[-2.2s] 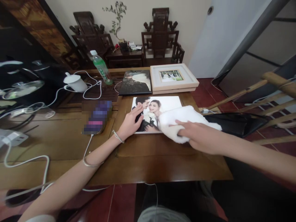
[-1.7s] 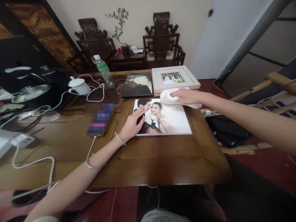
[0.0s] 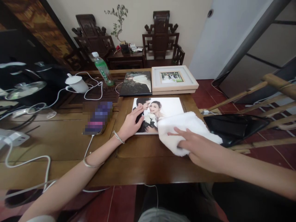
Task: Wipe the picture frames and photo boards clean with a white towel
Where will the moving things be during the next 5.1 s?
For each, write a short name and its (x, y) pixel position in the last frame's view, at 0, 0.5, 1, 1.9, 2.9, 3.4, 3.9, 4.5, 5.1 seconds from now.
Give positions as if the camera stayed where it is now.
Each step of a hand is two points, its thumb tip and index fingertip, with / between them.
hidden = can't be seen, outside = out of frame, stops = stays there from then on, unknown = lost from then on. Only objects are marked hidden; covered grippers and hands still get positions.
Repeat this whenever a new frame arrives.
white towel: (186, 132) (174, 97) (186, 135) (173, 115) (163, 101) (166, 122) (161, 100) (166, 121) (154, 125)
left hand: (145, 116)/(147, 109) (145, 116)/(147, 109) (145, 116)/(147, 108) (141, 116)/(143, 105) (141, 115)/(143, 105) (141, 115)/(143, 105) (141, 115)/(143, 105) (141, 115)/(143, 105) (129, 107)/(136, 99)
right hand: (195, 148)/(177, 150) (176, 106)/(167, 108) (191, 152)/(173, 153) (172, 128)/(162, 129) (158, 112)/(152, 113) (165, 135)/(153, 135) (156, 111)/(148, 110) (163, 134)/(152, 133) (152, 142)/(143, 143)

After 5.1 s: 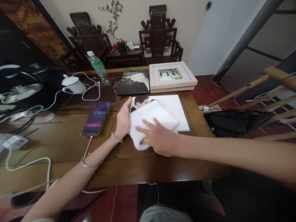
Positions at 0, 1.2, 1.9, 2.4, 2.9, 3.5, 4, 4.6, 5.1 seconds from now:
white towel: (153, 123) (177, 96) (176, 103) (180, 113) (175, 107) (180, 117) (168, 98) (174, 130) (161, 97)
left hand: (127, 106)/(133, 98) (142, 114)/(144, 106) (141, 115)/(144, 106) stops
right hand: (152, 141)/(142, 142) (178, 103)/(169, 104) (178, 116)/(166, 116) (184, 129)/(170, 130) (177, 118)/(166, 120) (183, 132)/(169, 132) (167, 108)/(160, 109) (174, 149)/(162, 148) (159, 109)/(149, 107)

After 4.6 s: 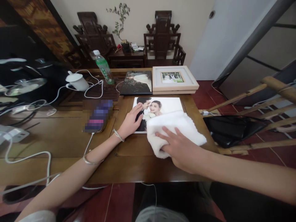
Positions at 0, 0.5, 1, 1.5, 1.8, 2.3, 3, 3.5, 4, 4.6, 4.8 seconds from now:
white towel: (174, 132) (162, 99) (169, 133) (159, 96) (163, 114) (166, 111) (159, 131) (160, 100) (163, 96) (184, 127) (180, 116)
left hand: (144, 115)/(146, 106) (142, 114)/(144, 105) (141, 114)/(144, 105) (141, 114)/(145, 105) (141, 114)/(145, 105) (141, 114)/(144, 105) (133, 108)/(138, 99) (144, 115)/(146, 107) stops
right hand: (174, 151)/(162, 149) (161, 110)/(150, 108) (167, 154)/(153, 150) (154, 108)/(149, 106) (160, 129)/(149, 127) (165, 124)/(154, 123) (157, 150)/(148, 150) (153, 108)/(147, 108) (157, 102)/(156, 105) (186, 148)/(174, 145) (183, 131)/(169, 129)

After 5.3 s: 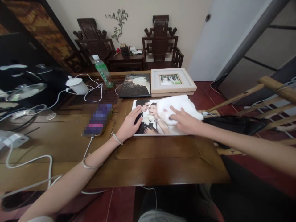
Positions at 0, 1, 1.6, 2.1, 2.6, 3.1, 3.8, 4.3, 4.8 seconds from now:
white towel: (178, 110) (176, 106) (176, 105) (181, 113) (178, 114) (178, 109) (175, 102) (183, 128) (171, 103)
right hand: (181, 123)/(169, 122) (178, 119)/(167, 118) (179, 117)/(168, 118) (183, 127)/(172, 126) (182, 128)/(171, 129) (181, 123)/(171, 122) (179, 111)/(170, 113) (188, 147)/(175, 148) (172, 114)/(164, 115)

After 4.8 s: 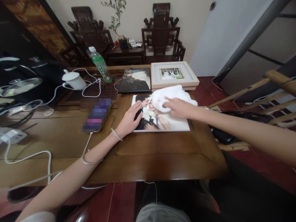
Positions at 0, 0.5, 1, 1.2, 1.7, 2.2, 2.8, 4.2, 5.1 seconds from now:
white towel: (172, 99) (177, 117) (167, 103) (164, 94) (170, 128) (162, 101) (176, 124) (186, 108) (179, 98)
right hand: (173, 110)/(165, 111) (177, 135)/(165, 135) (166, 116)/(156, 116) (160, 106)/(155, 105) (172, 146)/(159, 145) (157, 113)/(147, 110) (181, 142)/(167, 143) (188, 119)/(178, 119) (180, 109)/(171, 108)

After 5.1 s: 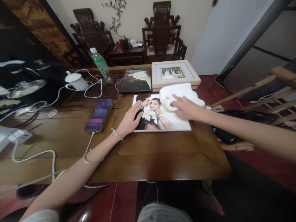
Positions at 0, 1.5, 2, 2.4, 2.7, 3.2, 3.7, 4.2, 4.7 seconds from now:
white towel: (180, 97) (181, 124) (174, 93) (183, 118) (180, 114) (178, 95) (181, 126) (169, 94) (172, 121)
right hand: (181, 109)/(172, 108) (185, 141)/(172, 142) (175, 104)/(167, 104) (187, 136)/(175, 137) (184, 129)/(172, 131) (181, 105)/(172, 105) (184, 146)/(172, 146) (168, 106)/(161, 107) (175, 140)/(163, 139)

